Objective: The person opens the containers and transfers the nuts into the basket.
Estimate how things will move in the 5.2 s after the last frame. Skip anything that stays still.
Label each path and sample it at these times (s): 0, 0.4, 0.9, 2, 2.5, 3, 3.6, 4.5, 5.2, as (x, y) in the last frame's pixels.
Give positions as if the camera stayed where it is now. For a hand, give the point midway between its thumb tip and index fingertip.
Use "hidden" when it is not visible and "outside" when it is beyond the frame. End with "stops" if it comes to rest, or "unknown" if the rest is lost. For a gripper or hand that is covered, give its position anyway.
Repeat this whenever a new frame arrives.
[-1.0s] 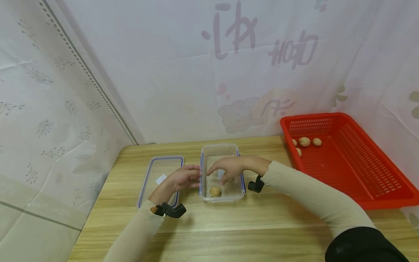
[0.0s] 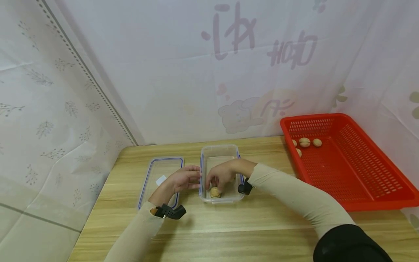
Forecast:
walnut: (215, 192) (214, 192) (212, 187) (216, 172) (221, 164) (234, 153) (255, 141) (288, 134) (307, 138)
right hand: (208, 192) (208, 194) (206, 187) (207, 173) (212, 164) (226, 154) (248, 140) (283, 134) (303, 136)

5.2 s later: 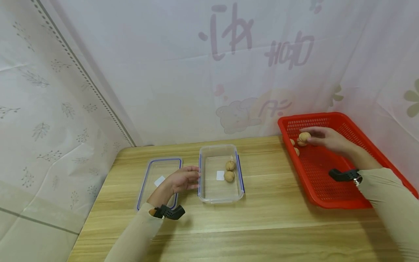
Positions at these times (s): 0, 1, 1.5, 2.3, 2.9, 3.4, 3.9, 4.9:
walnut: (304, 137) (306, 150) stops
right hand: (300, 135) (300, 149) (299, 149) (303, 137) (288, 138) (271, 139) (250, 143) (212, 167)

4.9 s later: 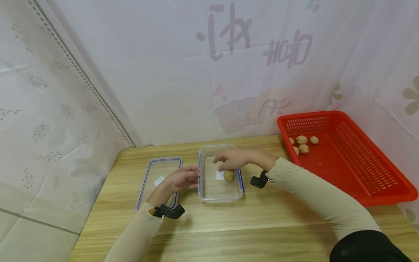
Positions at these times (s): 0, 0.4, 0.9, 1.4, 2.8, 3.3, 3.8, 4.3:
walnut: (228, 176) (228, 176) (223, 179) (222, 178) (227, 155) (253, 141) (278, 134) (301, 132)
right hand: (211, 167) (209, 175) (216, 177) (216, 178) (220, 157) (246, 142) (272, 134) (296, 131)

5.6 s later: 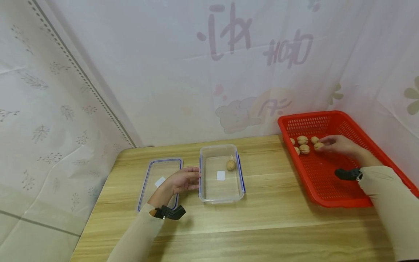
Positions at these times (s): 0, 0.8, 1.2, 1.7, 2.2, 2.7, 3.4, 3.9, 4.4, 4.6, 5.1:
right hand: (315, 147) (313, 149) (313, 148) (315, 140) (308, 133) (295, 132) (270, 140) (249, 147) (231, 153) (223, 156) (207, 163)

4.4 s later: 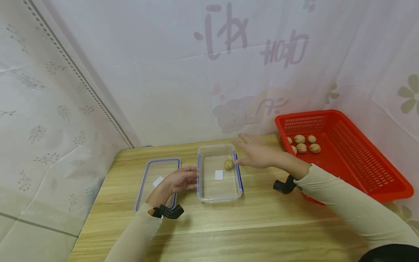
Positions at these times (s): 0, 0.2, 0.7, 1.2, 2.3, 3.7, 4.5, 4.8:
walnut: (229, 164) (229, 164) hidden hidden (217, 164) (216, 157) (240, 146) (258, 139)
right hand: (228, 152) (220, 155) (205, 162) (205, 165) (213, 163) (209, 156) (234, 145) (252, 139)

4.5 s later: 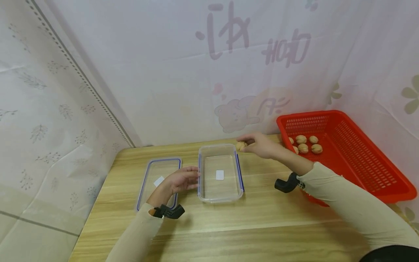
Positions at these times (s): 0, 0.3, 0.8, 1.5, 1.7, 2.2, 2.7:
walnut: (241, 146) (259, 139) (287, 138) (304, 148) (304, 155) (301, 157) hidden
right hand: (235, 145) (253, 139) (281, 137) (301, 147) (301, 154) (298, 160) unknown

